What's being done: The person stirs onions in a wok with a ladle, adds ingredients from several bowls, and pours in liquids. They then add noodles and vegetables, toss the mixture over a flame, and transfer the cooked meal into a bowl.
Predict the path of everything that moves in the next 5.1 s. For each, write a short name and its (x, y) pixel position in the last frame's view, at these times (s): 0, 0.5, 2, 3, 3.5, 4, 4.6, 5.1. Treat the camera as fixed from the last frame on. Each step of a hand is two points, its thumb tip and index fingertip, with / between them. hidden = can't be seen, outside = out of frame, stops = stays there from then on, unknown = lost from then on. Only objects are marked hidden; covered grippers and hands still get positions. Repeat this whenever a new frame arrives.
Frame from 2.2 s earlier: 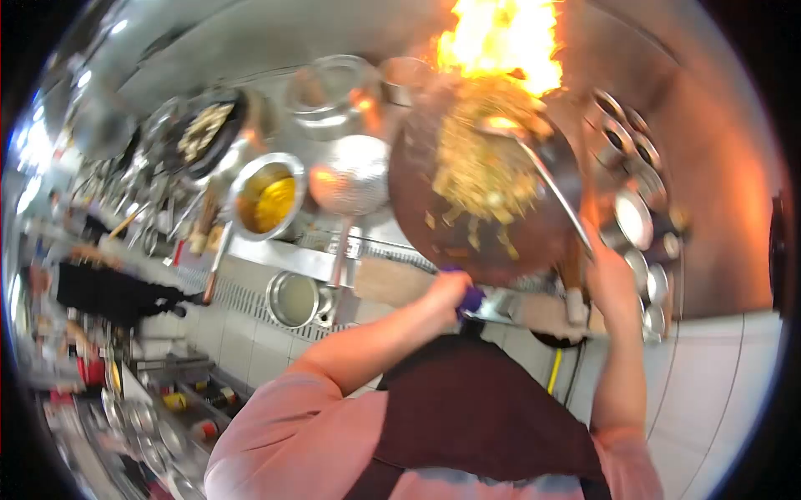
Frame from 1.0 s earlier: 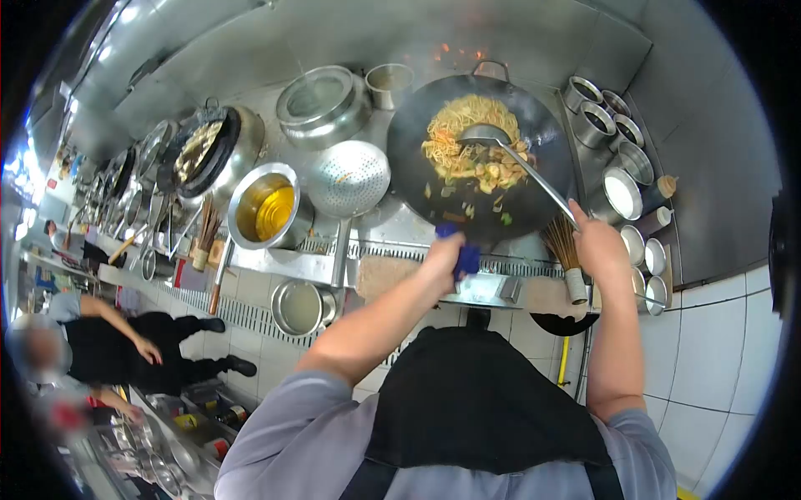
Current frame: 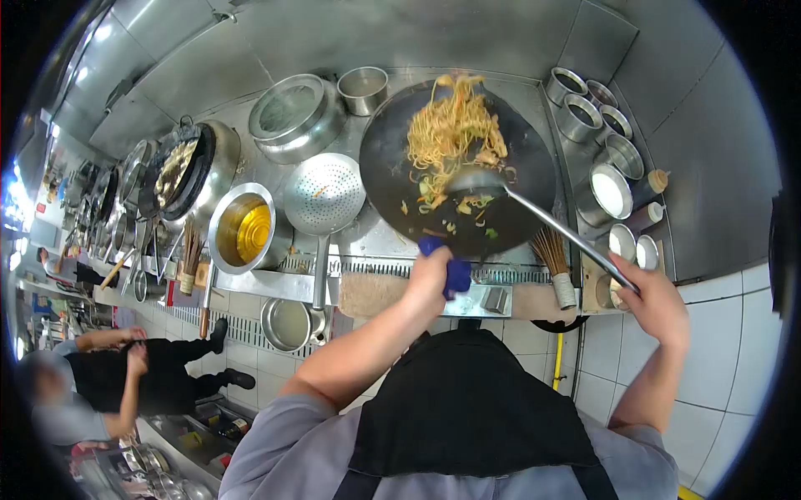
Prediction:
black wok: (458, 169) (454, 144) (454, 174) (460, 159) (458, 158) (454, 146) (450, 170) (453, 161)
steel ladle with wooden handle: (551, 222) (500, 174) (522, 178) (511, 185) (498, 194) (527, 224) (541, 182) (514, 183)
blue cloth: (456, 274) (445, 233) (448, 286) (466, 249) (464, 242) (452, 223) (450, 287) (449, 266)
stir-fried noodles with vegetables: (456, 135) (445, 148) (451, 133) (462, 163) (470, 168) (457, 150) (443, 132) (449, 138)
left hand: (450, 249)/(451, 247) (436, 197)/(454, 217) (450, 258)/(452, 260) (455, 234)/(458, 236) (456, 229)/(458, 230) (447, 202)/(455, 208) (447, 265)/(450, 255) (445, 249)/(448, 246)
right hand: (618, 287)/(610, 248) (525, 224)/(533, 201) (572, 241)/(570, 212) (562, 244)/(561, 216) (549, 247)/(545, 219) (587, 280)/(581, 248) (587, 252)/(587, 219) (562, 249)/(561, 218)

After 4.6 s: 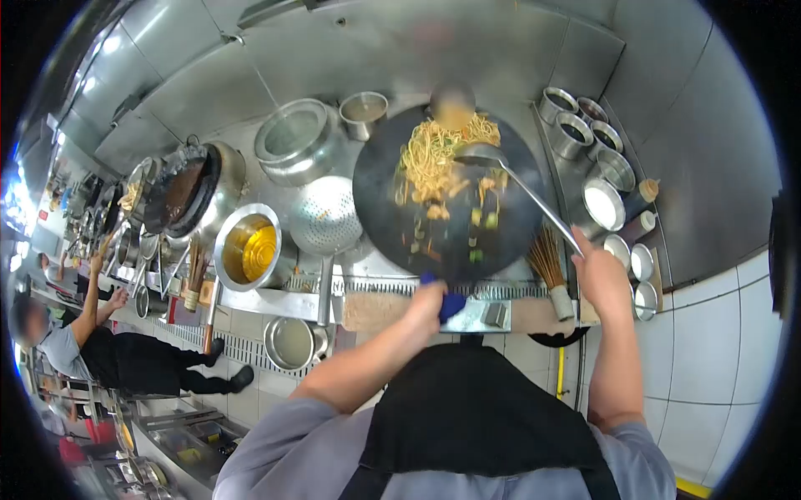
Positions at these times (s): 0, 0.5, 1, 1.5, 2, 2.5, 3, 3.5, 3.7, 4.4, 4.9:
black wok: (448, 191) (451, 182) (454, 193) (453, 200) (476, 200) (468, 198) (477, 232) (457, 422) outside outside (584, 492)
steel ladle with wooden handle: (533, 197) (508, 200) (505, 205) (525, 219) (518, 277) (524, 294) (546, 258) (512, 325) (494, 474) outside (500, 485)
blue cloth: (451, 302) (449, 282) (446, 304) (444, 315) (455, 317) (467, 299) (503, 317) (554, 403) (562, 484) (566, 474) (586, 374)
stir-fried noodles with vegetables: (441, 155) (447, 160) (451, 159) (449, 164) (468, 204) (469, 229) (474, 269) (467, 437) outside outside (588, 485)
left hand: (448, 281)/(450, 272) (445, 266)/(447, 263) (446, 283)/(449, 274) (441, 291)/(442, 282) (446, 297)/(438, 282) (465, 275)/(467, 278) (491, 307)/(494, 306) (542, 415)/(531, 418) (551, 493)/outside (565, 491)/(549, 490) (595, 390)/(585, 402)
right hand: (580, 261)/(578, 230) (557, 260)/(554, 231) (553, 269)/(552, 240) (555, 293)/(560, 268) (525, 320)/(520, 310) (551, 328)/(533, 323) (586, 268)/(571, 272) (557, 270)/(544, 293) (546, 392)/(535, 414) outside outside

